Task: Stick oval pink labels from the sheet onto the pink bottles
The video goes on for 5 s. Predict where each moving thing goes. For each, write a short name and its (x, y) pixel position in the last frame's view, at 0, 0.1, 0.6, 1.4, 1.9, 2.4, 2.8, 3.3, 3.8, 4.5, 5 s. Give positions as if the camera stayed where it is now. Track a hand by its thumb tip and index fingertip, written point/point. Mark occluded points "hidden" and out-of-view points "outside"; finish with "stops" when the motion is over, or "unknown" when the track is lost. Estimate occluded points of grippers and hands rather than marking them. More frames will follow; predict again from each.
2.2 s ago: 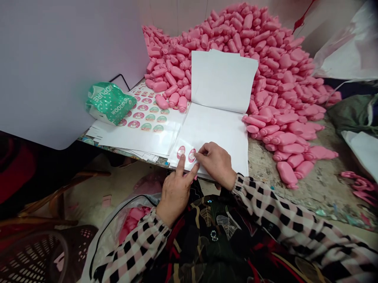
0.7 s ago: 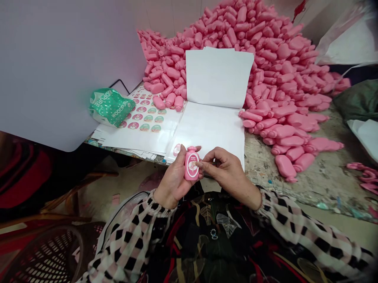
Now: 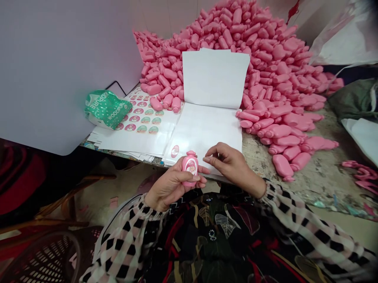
pink plastic bottle: (190, 166) (193, 169) (174, 190) hidden hidden hidden hidden hidden hidden hidden hidden
pink plastic bottle: (282, 167) (282, 167) (254, 171) (195, 181) (156, 184) (175, 173) (177, 174) (178, 174) (178, 175) (178, 175) (168, 176)
oval pink label: (190, 167) (194, 168) (171, 194) hidden hidden hidden hidden hidden hidden hidden hidden
oval pink label: (175, 151) (175, 151) (175, 151) (175, 151) (175, 151) (175, 151) (175, 151) (175, 151) (175, 152) (179, 143) (180, 164)
small metal label-picking tool: (211, 156) (212, 157) (266, 161) (215, 153) (186, 149) (184, 148) (184, 149) (182, 151) (181, 149) (186, 141) (192, 162)
left hand: (201, 179)/(199, 160) (205, 179)/(202, 164) (177, 178)/(183, 178) (170, 172)/(192, 182) (172, 181)/(168, 172) (180, 175)/(181, 160) (179, 175)/(182, 159) (179, 174)/(182, 158) (180, 173)/(182, 156) (179, 175)/(183, 159) (160, 157)/(177, 159)
right hand: (205, 161)/(205, 159) (201, 164)/(204, 153) (259, 160)/(257, 155) (217, 185)/(201, 174) (187, 148)/(186, 149) (184, 147)/(185, 149) (184, 148)/(185, 150) (183, 151)/(184, 154) (179, 150)/(183, 153) (183, 142)/(188, 145) (187, 161)/(192, 164)

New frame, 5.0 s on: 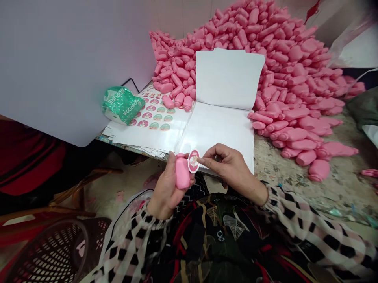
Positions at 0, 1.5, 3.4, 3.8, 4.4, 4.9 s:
pink plastic bottle: (182, 172) (197, 167) (145, 225) hidden hidden hidden
small metal label-picking tool: (206, 160) (217, 161) (218, 159) (219, 158) (220, 160) (219, 161)
left hand: (173, 153)/(189, 156) (193, 147)/(210, 155) (157, 223)/(153, 223) (147, 225)/(150, 235) (188, 185)/(191, 171) (200, 172)/(202, 158)
right hand: (201, 158)/(205, 161) (212, 162)/(212, 162) (221, 160)/(218, 160) (222, 159)/(220, 159) (223, 160)/(222, 163) (221, 161)/(220, 163)

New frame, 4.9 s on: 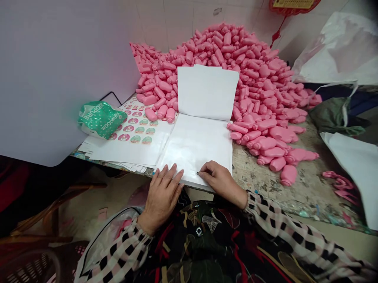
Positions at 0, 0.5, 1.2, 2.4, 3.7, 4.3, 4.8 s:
pink plastic bottle: hidden hidden hidden hidden (226, 143) (217, 141) (219, 143)
white label backing sheet: (197, 148) (197, 148) (203, 117) (209, 88) stops
small metal label-picking tool: (200, 173) (203, 169) hidden hidden hidden (232, 140) (231, 140)
left hand: (181, 186)/(183, 171) (182, 176)/(186, 174) (175, 119)/(179, 117) (216, 112)/(217, 104) (226, 136)/(228, 133) (221, 144)/(218, 144) (223, 147)/(218, 145)
right hand: (201, 173)/(202, 175) (206, 169)/(204, 170) (233, 132)/(231, 132) (234, 95)/(233, 93) (226, 138)/(222, 137) (235, 140)/(232, 141) (232, 140)/(232, 143)

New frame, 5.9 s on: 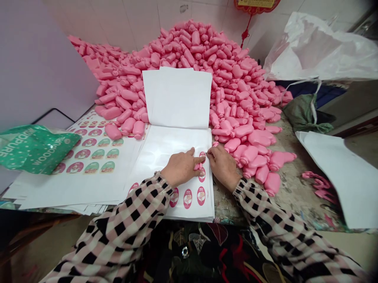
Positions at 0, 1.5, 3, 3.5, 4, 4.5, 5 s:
pink plastic bottle: (197, 166) (191, 170) (184, 177) (185, 178) (185, 178) (187, 178) (188, 180)
oval pink label: (203, 156) (207, 153) (186, 179) (186, 180) (186, 180) (188, 179) (188, 183)
small metal label-picking tool: (208, 154) (216, 149) (199, 175) (199, 175) (199, 175) (200, 174) (200, 178)
left hand: (204, 173)/(205, 159) (201, 178)/(203, 161) (174, 157)/(193, 161) (175, 157)/(193, 162) (175, 158)/(192, 162) (176, 158)/(197, 162) (179, 161)/(198, 165)
right hand: (210, 154)/(209, 156) (215, 149)/(216, 149) (193, 173)/(197, 175) (193, 174)/(197, 175) (194, 174)/(196, 176) (194, 173)/(197, 175) (196, 180)/(197, 179)

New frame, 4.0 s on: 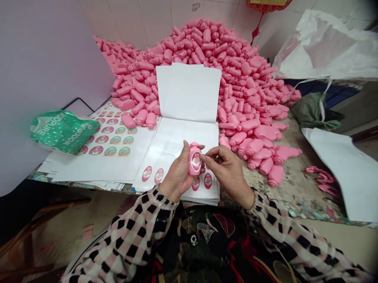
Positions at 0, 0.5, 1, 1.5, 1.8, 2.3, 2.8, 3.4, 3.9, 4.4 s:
right hand: (204, 156)/(205, 159) (204, 156)/(206, 159) (205, 161)/(205, 162) (205, 161)/(205, 163) (206, 166)/(205, 167) (211, 169)/(210, 168) (208, 164)/(209, 164) stops

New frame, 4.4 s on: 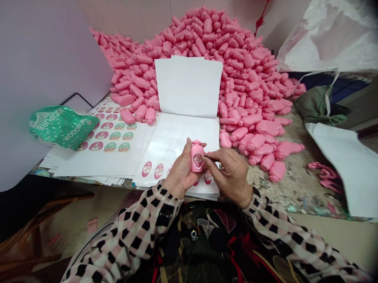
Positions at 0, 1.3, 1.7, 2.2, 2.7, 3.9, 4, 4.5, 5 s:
pink plastic bottle: (197, 157) (201, 157) (201, 156) (201, 156) (203, 158) (200, 165) (200, 165) (203, 168) (200, 170)
oval pink label: (198, 160) (202, 161) (201, 161) (202, 161) (202, 165) (197, 166) (198, 166) (203, 170) (200, 172)
small metal label-picking tool: (206, 155) (211, 154) (211, 156) (212, 156) (214, 158) (221, 158) (221, 158) (219, 163) (217, 165)
left hand: (190, 138)/(200, 144) (194, 139)/(207, 145) (194, 139)/(207, 144) (196, 139)/(208, 145) (200, 142)/(212, 147) (200, 148)/(215, 153) (199, 148)/(216, 154) (198, 148)/(214, 154) (196, 151)/(213, 156)
right hand: (206, 161)/(206, 159) (207, 156)/(208, 157) (207, 158)/(209, 158) (209, 157)/(210, 159) (207, 160)/(210, 162) (215, 162)/(220, 162) (218, 161)/(221, 163) (216, 165)/(213, 168) (217, 167)/(214, 169)

